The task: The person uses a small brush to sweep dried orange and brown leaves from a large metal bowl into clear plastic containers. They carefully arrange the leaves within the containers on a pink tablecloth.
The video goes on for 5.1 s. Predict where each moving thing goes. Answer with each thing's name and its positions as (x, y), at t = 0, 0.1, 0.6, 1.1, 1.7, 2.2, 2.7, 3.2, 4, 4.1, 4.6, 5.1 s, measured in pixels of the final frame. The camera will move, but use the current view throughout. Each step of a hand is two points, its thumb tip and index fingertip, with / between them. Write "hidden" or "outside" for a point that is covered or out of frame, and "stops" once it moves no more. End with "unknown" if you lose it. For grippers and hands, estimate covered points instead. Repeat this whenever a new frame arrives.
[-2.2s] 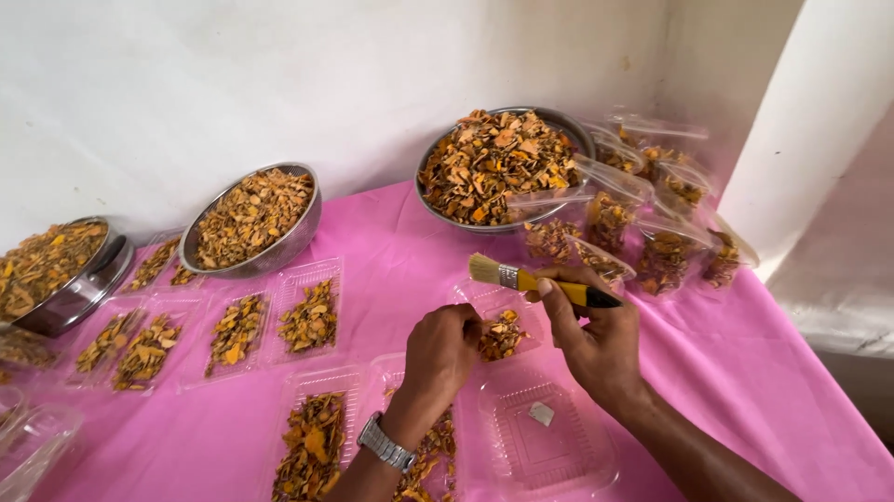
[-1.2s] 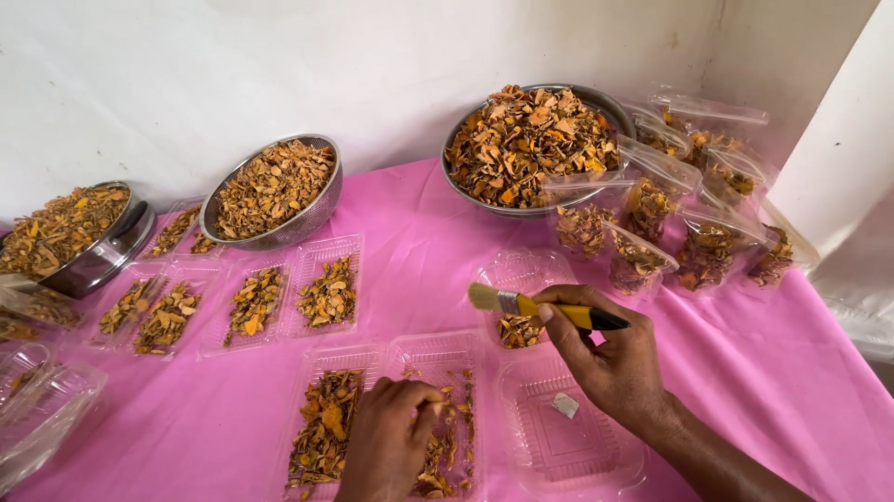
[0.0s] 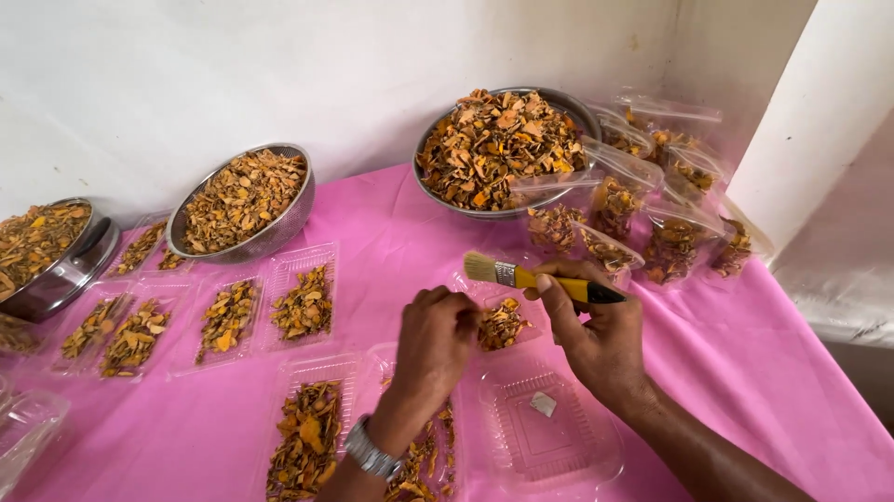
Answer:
yellow and black paintbrush: (543, 280) (540, 284) (518, 304) (512, 310) (507, 315) (485, 345) (455, 389) (554, 264) (510, 307) (489, 333) (457, 381) (495, 341)
dried orange leaf piece: hidden hidden hidden hidden hidden (396, 412) (388, 411) (464, 322) hidden hidden hidden hidden
dried orange leaf piece: hidden hidden hidden hidden hidden hidden hidden hidden (408, 407) (406, 404) (393, 396) (411, 372)
left hand: (478, 327)/(481, 323) (452, 338)/(452, 337) (401, 490)/(396, 421) (413, 418)/(415, 401) (419, 447)/(396, 423) (388, 419)/(387, 426) (388, 412)/(394, 404) (457, 321)/(465, 324) (407, 414)/(406, 416) (399, 410)/(400, 412) (396, 403)/(403, 402) (410, 380)/(411, 376)
right hand: (543, 278)/(537, 269) (539, 284)/(530, 281) (519, 304)/(509, 297) (511, 312)/(504, 303) (505, 317)/(497, 306) (482, 353)/(470, 341) (455, 390)/(448, 386) (556, 260)/(550, 258) (505, 307)/(498, 303) (493, 337)/(479, 332) (459, 379)/(453, 378) (500, 339)/(487, 347)

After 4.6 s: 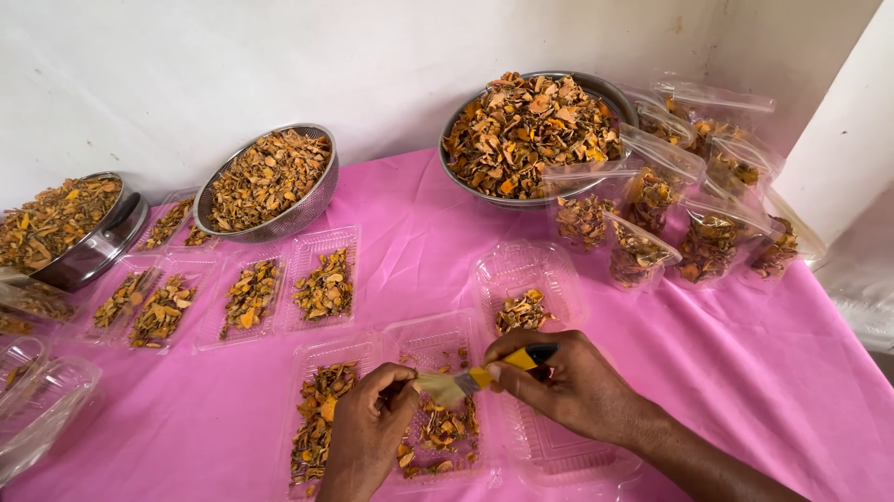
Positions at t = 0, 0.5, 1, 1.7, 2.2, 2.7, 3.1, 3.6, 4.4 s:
yellow and black paintbrush: (486, 374) (526, 335) (590, 270) (563, 290) (557, 296) (545, 309) (541, 314) (478, 407) (581, 272)
dried orange leaf piece: (416, 383) (435, 361) hidden hidden hidden hidden hidden hidden hidden
left hand: (420, 391)/(427, 390) (435, 369)/(435, 365) (502, 313)/(503, 318) (454, 441)/(447, 414) (428, 393)/(431, 393) (419, 447)/(414, 409) (409, 430)/(422, 403) (409, 413)/(413, 402) (503, 316)/(509, 304)
right hand: (489, 372)/(482, 370) (531, 333)/(517, 341) (594, 264)/(586, 262) (560, 284)/(556, 280) (554, 293)/(547, 290) (541, 310)/(536, 303) (536, 316)/(531, 307) (481, 418)/(464, 406) (576, 267)/(573, 258)

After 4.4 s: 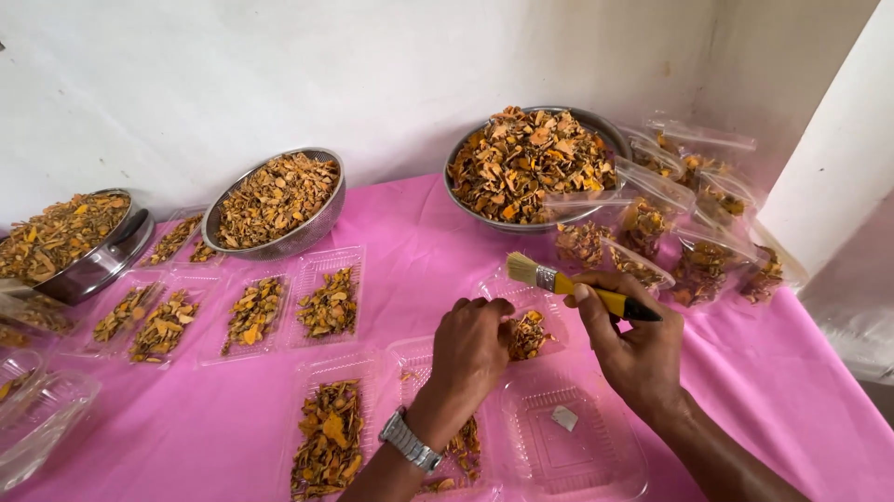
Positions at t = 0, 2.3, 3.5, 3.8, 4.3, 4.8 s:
yellow and black paintbrush: (581, 290) hidden (489, 350) (484, 378) (481, 388) (534, 318)
dried orange leaf piece: hidden hidden hidden (432, 433) (411, 416) (441, 388)
left hand: (505, 334)/(510, 322) (403, 478)/(416, 460) (418, 457)/(422, 452) (429, 455)/(432, 439) (410, 421)/(417, 406) (446, 401)/(446, 396)

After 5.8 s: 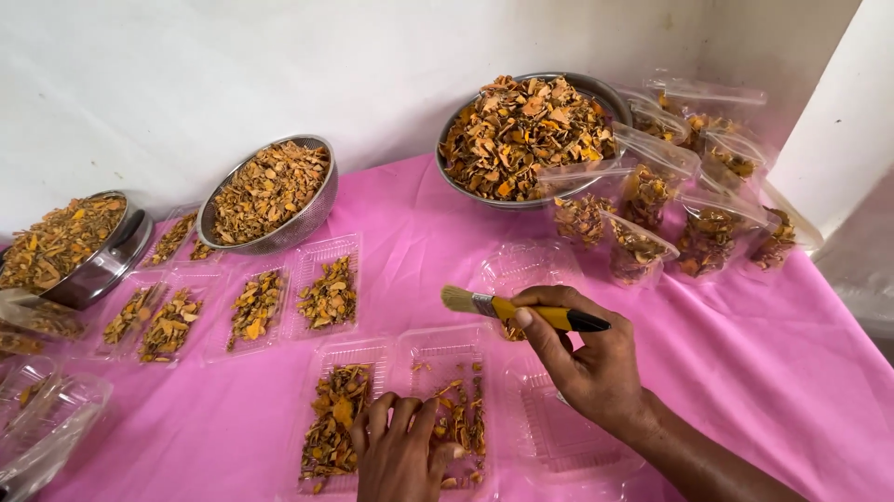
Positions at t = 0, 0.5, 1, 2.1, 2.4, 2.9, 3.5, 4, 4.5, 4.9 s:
yellow and black paintbrush: (524, 311) (510, 330) (474, 386) (582, 280) (544, 309) (511, 340) (487, 367) (591, 268) (582, 278) (550, 297)
left hand: (460, 445)/(436, 404) (425, 427)/(434, 397) (409, 413)/(411, 395) (459, 403)/(456, 403) (446, 443)/(443, 432) (444, 441)/(441, 428) (418, 414)/(421, 408) (491, 332)/(488, 329) (469, 385)/(461, 362) (461, 437)/(455, 410)
right hand: (523, 315)/(512, 301) (507, 334)/(499, 327) (477, 383)/(470, 380) (579, 275)/(572, 276) (542, 305)/(534, 300) (507, 341)/(502, 333) (487, 364)/(477, 361) (590, 267)/(585, 265) (581, 271)/(576, 271) (548, 293)/(540, 291)

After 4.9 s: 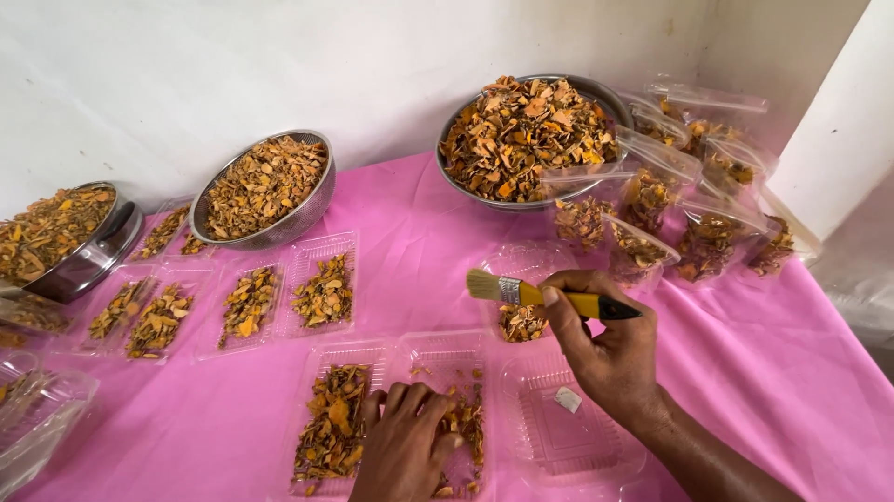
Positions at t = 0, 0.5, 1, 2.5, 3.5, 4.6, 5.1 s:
yellow and black paintbrush: (552, 297) (506, 335) (481, 363) (555, 287) (526, 321) (593, 262) (598, 255)
left hand: (457, 436)/(451, 409) (428, 402)/(432, 397) (414, 388)/(420, 392) (483, 454)/(480, 414) (420, 418)/(432, 413) (476, 351)/(484, 342) (523, 320)/(527, 294)
right hand: (550, 292)/(542, 291) (501, 333)/(494, 330) (482, 365)/(477, 368) (555, 286)/(545, 278) (521, 323)/(512, 314) (597, 258)/(585, 258) (603, 247)/(596, 243)

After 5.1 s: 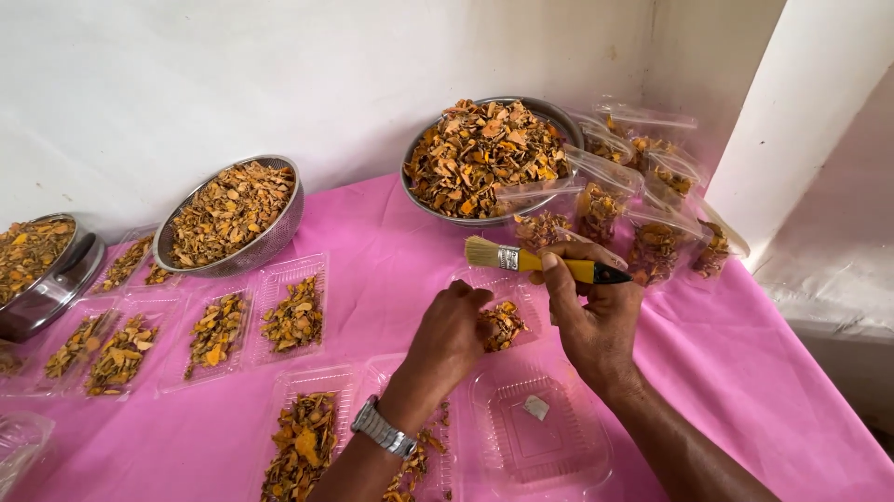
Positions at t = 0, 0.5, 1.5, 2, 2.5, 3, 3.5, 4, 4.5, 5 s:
yellow and black paintbrush: (546, 264) (550, 264) (514, 299) (465, 353) (442, 379) (544, 273) (538, 277) (505, 306) (462, 354) (445, 376)
left hand: (489, 330)/(493, 304) (502, 288)/(508, 288) (425, 469)/(443, 431) (398, 427)/(396, 428) (383, 418)/(388, 415) (450, 341)/(457, 340) (423, 378)/(426, 372) (410, 466)/(420, 435) (402, 444)/(403, 432) (394, 420)/(394, 409)
right hand: (550, 256)/(544, 253) (553, 253)/(550, 247) (512, 294)/(508, 288) (463, 352)/(456, 344) (441, 389)/(432, 382) (541, 271)/(534, 267) (536, 272)/(531, 271) (502, 302)/(495, 296) (458, 351)/(452, 348) (453, 369)/(442, 367)

